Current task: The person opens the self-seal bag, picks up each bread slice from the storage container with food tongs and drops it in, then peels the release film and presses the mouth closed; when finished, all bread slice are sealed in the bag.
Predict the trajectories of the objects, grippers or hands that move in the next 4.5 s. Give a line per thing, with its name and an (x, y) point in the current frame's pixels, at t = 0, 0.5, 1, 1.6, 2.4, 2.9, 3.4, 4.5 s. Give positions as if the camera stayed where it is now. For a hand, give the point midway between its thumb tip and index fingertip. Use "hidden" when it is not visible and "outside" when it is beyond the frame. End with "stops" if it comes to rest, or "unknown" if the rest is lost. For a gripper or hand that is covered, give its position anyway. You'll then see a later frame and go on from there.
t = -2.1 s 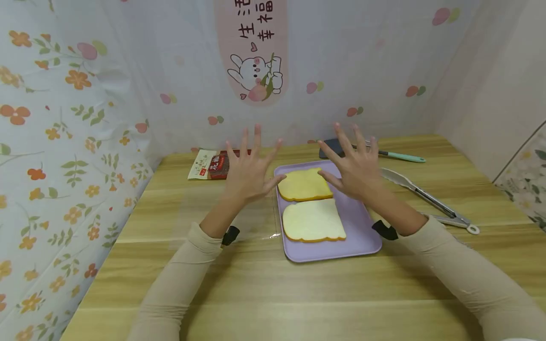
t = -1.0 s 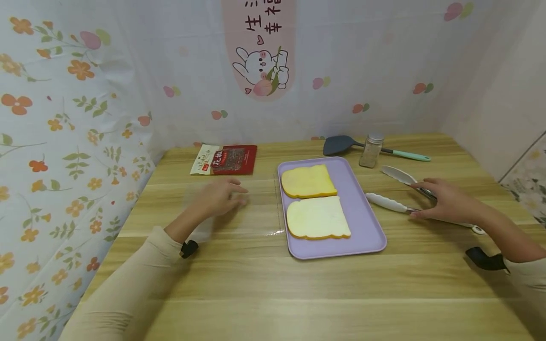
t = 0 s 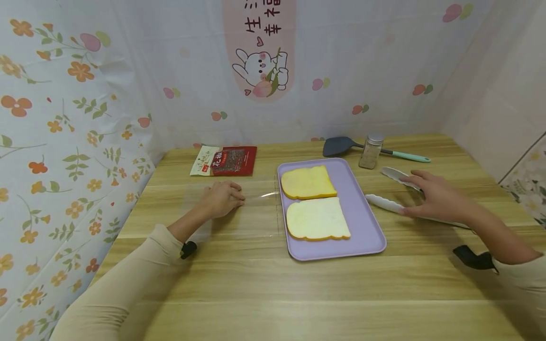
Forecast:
left hand: (247, 202) (249, 201) (246, 201) (246, 201) (243, 195) (240, 188) stops
right hand: (401, 196) (322, 196) (285, 195) (272, 204) (273, 208) (268, 212) (267, 214) (263, 209)

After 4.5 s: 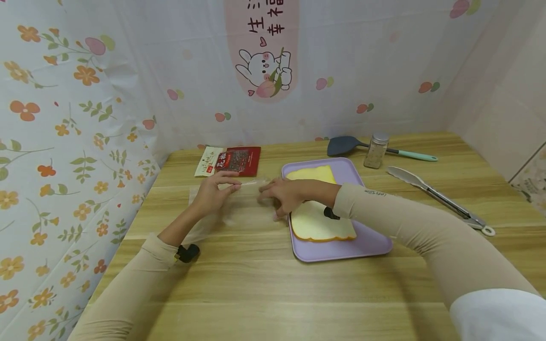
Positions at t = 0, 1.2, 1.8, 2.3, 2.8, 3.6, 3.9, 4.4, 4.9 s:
right hand: (268, 210) (265, 212) (267, 209) (274, 215) (274, 217) (276, 213) (278, 212) (286, 208) (322, 198)

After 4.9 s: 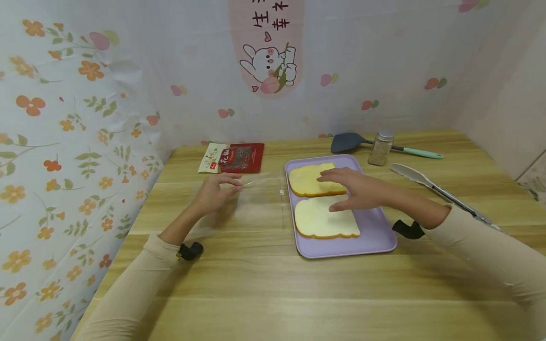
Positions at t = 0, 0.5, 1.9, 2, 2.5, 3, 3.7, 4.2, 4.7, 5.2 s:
metal food tongs with white tips: (438, 198) (438, 198) (438, 197) (436, 200) (414, 216) (404, 216) (391, 214) (386, 212) (387, 211) (390, 206)
right hand: (326, 195) (386, 186) (425, 196) (422, 198) (399, 217) (390, 217) (379, 215) (375, 214) (376, 214) (379, 209)

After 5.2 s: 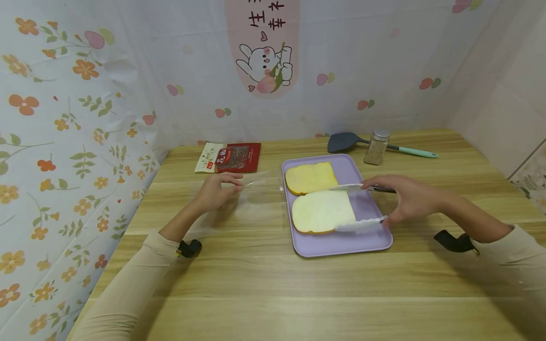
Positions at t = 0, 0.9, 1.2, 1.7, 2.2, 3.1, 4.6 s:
metal food tongs with white tips: (386, 205) (352, 190) (342, 189) (329, 190) (319, 189) (307, 191) (305, 190)
pale white bread slice: (322, 211) (296, 192) (287, 192) (276, 195) (267, 197) (259, 198) (255, 194)
right hand: (375, 208) (345, 191) (335, 192) (323, 194) (313, 193) (302, 193) (299, 194)

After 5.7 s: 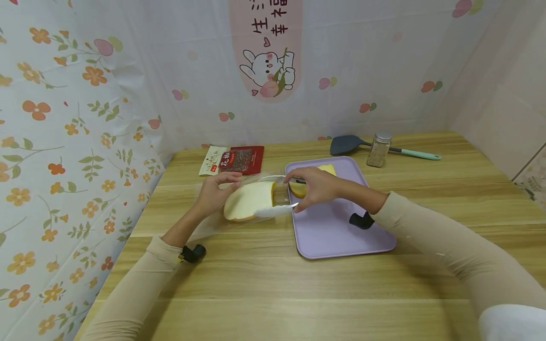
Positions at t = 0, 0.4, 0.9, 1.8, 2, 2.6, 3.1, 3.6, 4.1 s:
metal food tongs with white tips: (298, 192) (289, 193) (284, 193) (288, 194) (289, 195) (294, 194) (305, 195) (330, 191) (351, 186)
pale white bread slice: (249, 201) (242, 202) (237, 201) (239, 203) (241, 206) stops
right hand: (292, 197) (283, 198) (278, 197) (282, 199) (283, 199) (287, 200) (299, 199) (325, 194) (345, 189)

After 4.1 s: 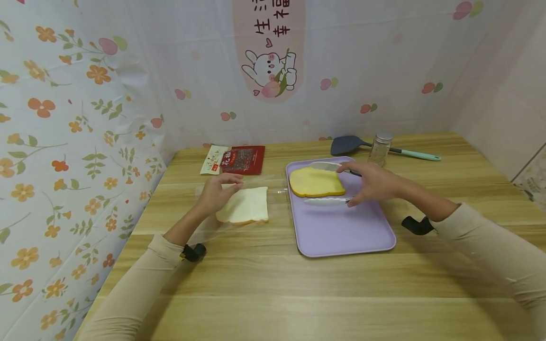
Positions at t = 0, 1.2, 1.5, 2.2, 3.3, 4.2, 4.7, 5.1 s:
metal food tongs with white tips: (352, 186) (361, 177) (361, 177) (360, 175) (361, 174) (360, 174) stops
right hand: (346, 189) (356, 179) (355, 178) stops

